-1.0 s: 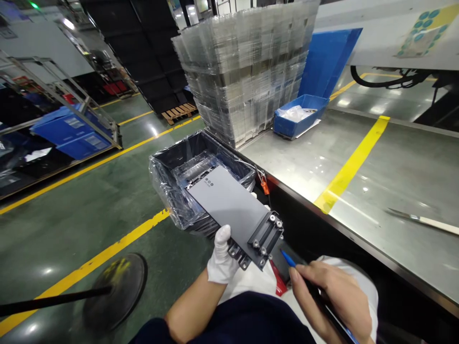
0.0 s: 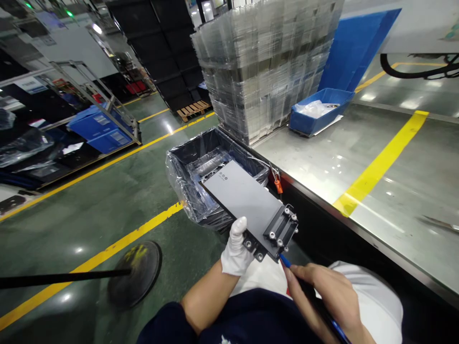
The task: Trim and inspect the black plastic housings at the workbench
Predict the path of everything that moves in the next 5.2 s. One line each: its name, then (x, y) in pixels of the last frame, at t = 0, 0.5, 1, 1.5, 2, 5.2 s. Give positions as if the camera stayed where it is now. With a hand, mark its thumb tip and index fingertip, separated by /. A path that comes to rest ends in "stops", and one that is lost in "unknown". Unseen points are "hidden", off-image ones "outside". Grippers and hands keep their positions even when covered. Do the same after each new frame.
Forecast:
black plastic housing: (251, 208) (254, 208) (256, 208) (252, 209) (251, 209) (265, 211)
blue deburring tool: (313, 298) (301, 298) (291, 293) (297, 298) (316, 289) (350, 287)
right hand: (292, 276)/(291, 283) (282, 275)/(280, 287) (273, 272)/(273, 281) (279, 276)/(278, 290) (294, 262)/(293, 269) (321, 262)/(324, 266)

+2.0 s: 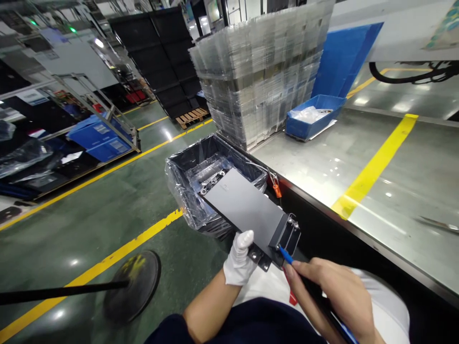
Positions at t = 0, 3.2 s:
black plastic housing: (250, 214) (263, 216)
blue deburring tool: (316, 294) (349, 291)
left hand: (250, 229)/(256, 220) (261, 216)/(244, 192)
right hand: (293, 267)/(292, 274) (320, 267)/(323, 270)

